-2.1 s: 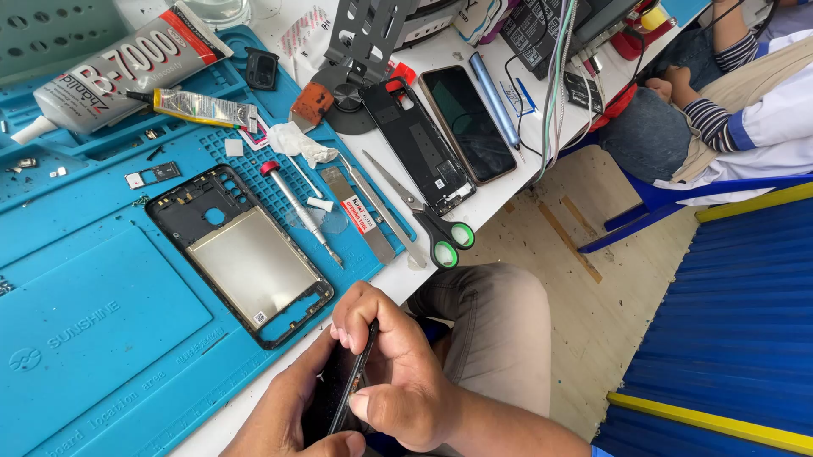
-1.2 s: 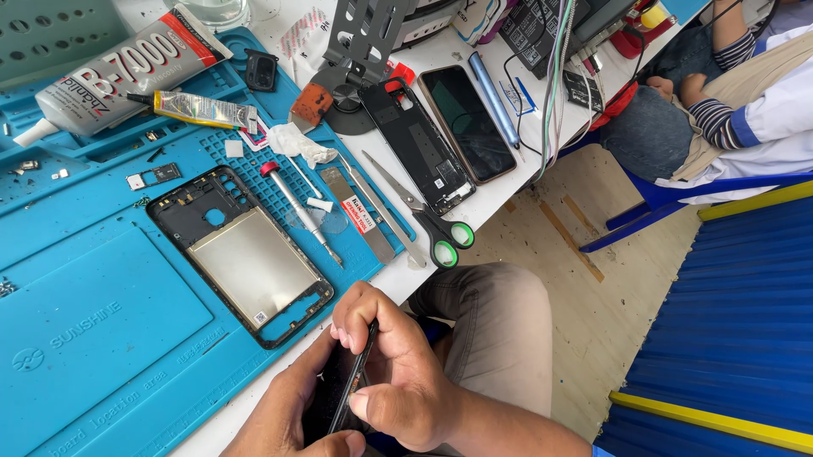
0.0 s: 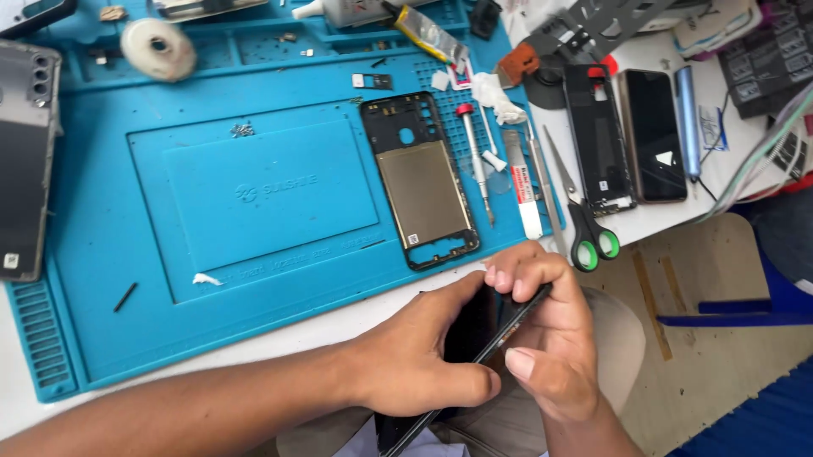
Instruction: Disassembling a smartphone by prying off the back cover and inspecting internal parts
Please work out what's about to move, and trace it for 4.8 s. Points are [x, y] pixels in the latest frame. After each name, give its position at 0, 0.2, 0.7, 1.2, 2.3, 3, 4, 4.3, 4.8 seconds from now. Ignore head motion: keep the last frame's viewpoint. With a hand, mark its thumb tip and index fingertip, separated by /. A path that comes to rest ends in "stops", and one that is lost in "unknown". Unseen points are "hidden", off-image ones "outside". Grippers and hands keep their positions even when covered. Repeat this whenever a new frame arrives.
black smartphone: [460, 358] [457, 355] [452, 350] [447, 351] [472, 341] [465, 339] [457, 369] [457, 369] [450, 367]
left hand: [493, 378]/[506, 318] [490, 374]/[507, 319] [483, 369]/[509, 324] [477, 363]/[481, 351] [453, 372]/[497, 324] [441, 365]/[471, 324] [491, 378]/[498, 369] [487, 380]/[485, 368] [482, 379]/[495, 362]
right hand: [516, 357]/[521, 298] [509, 350]/[514, 293] [513, 340]/[495, 269] [519, 342]/[499, 250] [515, 318]/[495, 291] [510, 317]/[498, 296] [527, 335]/[506, 310] [519, 348]/[506, 312] [504, 347]/[503, 313]

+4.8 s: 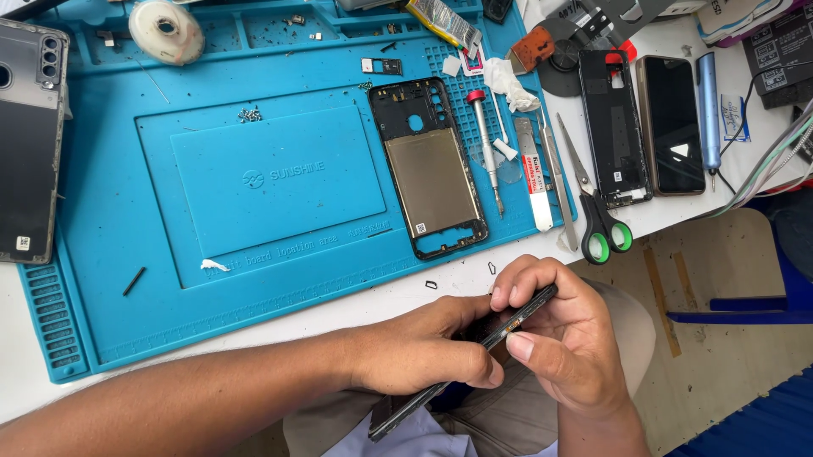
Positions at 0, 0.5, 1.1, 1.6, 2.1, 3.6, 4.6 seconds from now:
black smartphone: [464, 359] [465, 360] [465, 366] [455, 354] [467, 411] [427, 274] [415, 277]
black phone midframe with metal plate: [428, 168] [428, 168] [428, 168] [428, 168] [428, 168] [575, 242] [426, 276]
left hand: [496, 372]/[509, 355] [498, 376]/[510, 356] [500, 385]/[521, 341] [486, 366]/[490, 359] [459, 438]/[512, 436] [446, 263]/[480, 201] [388, 229]/[416, 212]
right hand: [519, 340]/[519, 305] [521, 342]/[520, 308] [519, 350]/[525, 317] [525, 351]/[507, 274] [522, 241]/[506, 222] [584, 331]/[536, 236] [431, 363]/[437, 259]

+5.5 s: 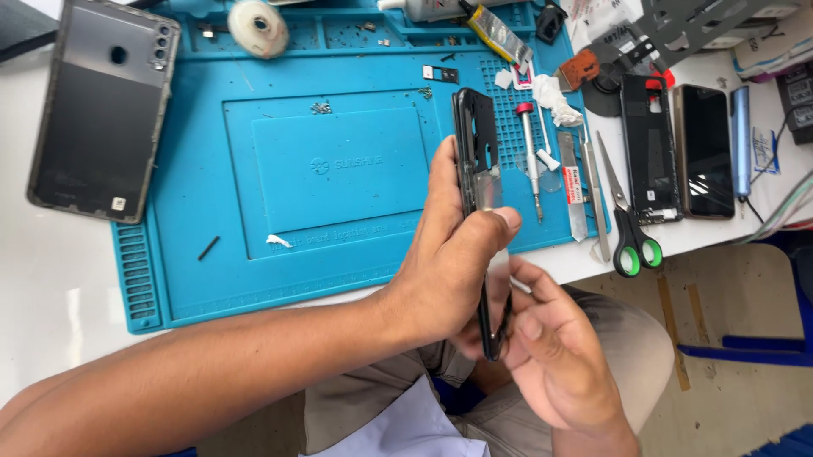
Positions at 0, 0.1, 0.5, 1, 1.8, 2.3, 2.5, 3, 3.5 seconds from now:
black smartphone: [473, 222] [468, 218] [460, 219] [453, 220] [430, 222] [447, 241] [479, 259] [515, 332] [517, 353]
black phone midframe with metal plate: [486, 222] [483, 218] [470, 219] [462, 219] [442, 220] [465, 239] [504, 256] [511, 322] [528, 349]
left hand: [505, 212]/[501, 154] [497, 206]/[497, 135] [491, 200]/[485, 143] [475, 203]/[480, 171] [449, 218]/[472, 166] [461, 226]/[500, 182] [522, 234]/[560, 199] [522, 351]/[561, 350] [522, 377]/[528, 372]
right hand: [525, 321]/[501, 266] [517, 323]/[492, 308] [497, 317]/[469, 306] [497, 310]/[480, 290] [494, 302]/[457, 287] [503, 325]/[477, 327] [517, 336]/[511, 360] [669, 320]/[663, 294] [603, 316]/[556, 302]

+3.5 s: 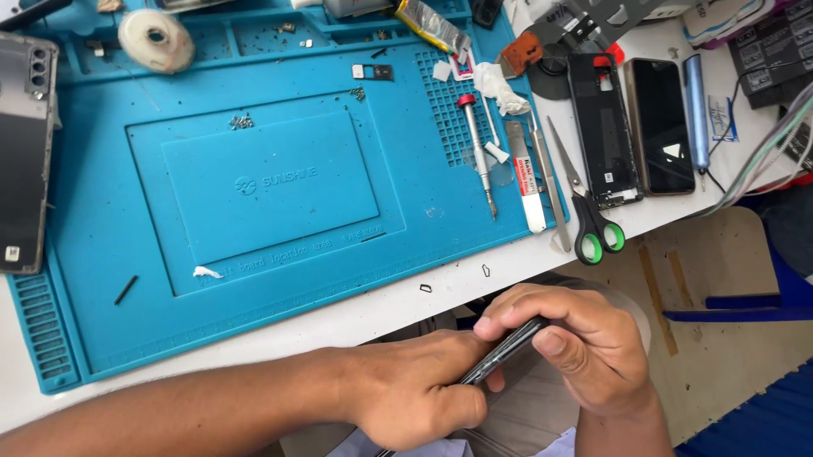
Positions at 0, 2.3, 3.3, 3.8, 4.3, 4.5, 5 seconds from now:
black smartphone: [467, 380] [483, 381] [521, 371] [512, 355] [519, 387] [511, 389] [523, 387]
black phone midframe with metal plate: [470, 383] [487, 384] [523, 377] [514, 358] [522, 390] [511, 392] [523, 387]
left hand: [476, 404]/[486, 393] [478, 410]/[483, 416] [524, 394]/[508, 359] [541, 367]/[498, 365] [530, 363]/[502, 374] [537, 338]/[497, 364] [493, 341]/[435, 358]
right hand: [548, 339]/[504, 321] [556, 328]/[503, 334] [615, 346]/[579, 336] [583, 340]/[550, 323] [570, 335]/[539, 335] [556, 322]/[530, 325] [571, 342]/[588, 365]

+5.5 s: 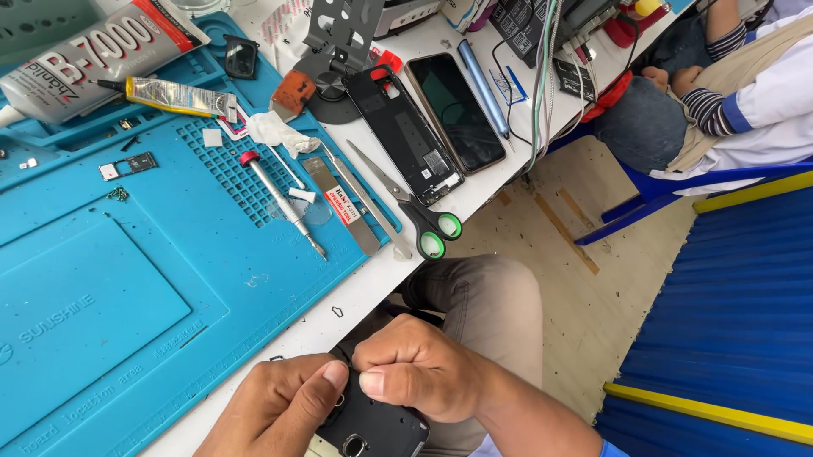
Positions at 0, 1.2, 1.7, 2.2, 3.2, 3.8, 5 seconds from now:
black smartphone: [366, 429] [312, 451] [312, 432] [307, 415] [268, 390] [261, 377] [273, 410]
black phone midframe with metal plate: [366, 429] [312, 451] [312, 432] [307, 415] [268, 390] [261, 377] hidden
left hand: [348, 363]/[308, 419] [362, 390]/[336, 380] [343, 360]/[320, 355] [316, 328]/[301, 327] [248, 292]/[249, 292] [233, 287]/[233, 284] [212, 320]/[241, 299]
right hand: [363, 379]/[412, 377] [390, 356]/[414, 371] [385, 340]/[408, 363] [368, 331]/[380, 366] [320, 432]/[365, 431] [326, 413]/[354, 425] [322, 389]/[250, 432]

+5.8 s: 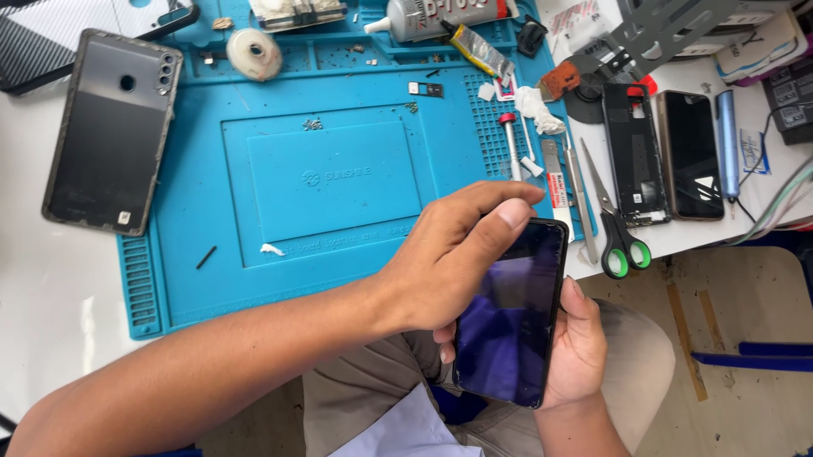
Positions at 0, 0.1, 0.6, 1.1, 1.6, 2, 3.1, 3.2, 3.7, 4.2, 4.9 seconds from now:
black smartphone: [511, 312] [518, 311] [531, 311] [547, 306] [554, 303] [553, 303] [555, 296] [561, 295] [555, 274] [556, 265] [556, 259]
left hand: [514, 208]/[542, 195] [515, 210]/[544, 199] [516, 227]/[541, 194] [517, 250]/[536, 221] [526, 269]/[548, 233] [522, 265]/[542, 228] [572, 375]/[536, 224] [581, 398]/[532, 217] [559, 384]/[521, 207] [528, 352]/[519, 194] [527, 343]/[517, 196]
right hand: [564, 279]/[484, 260] [572, 278]/[488, 262] [577, 282]/[497, 265] [591, 279]/[512, 258] [598, 281]/[519, 256] [602, 279]/[523, 252] [622, 284]/[559, 247] [628, 282]/[547, 243] [615, 277]/[547, 229] [602, 287]/[557, 271] [607, 306]/[567, 263]

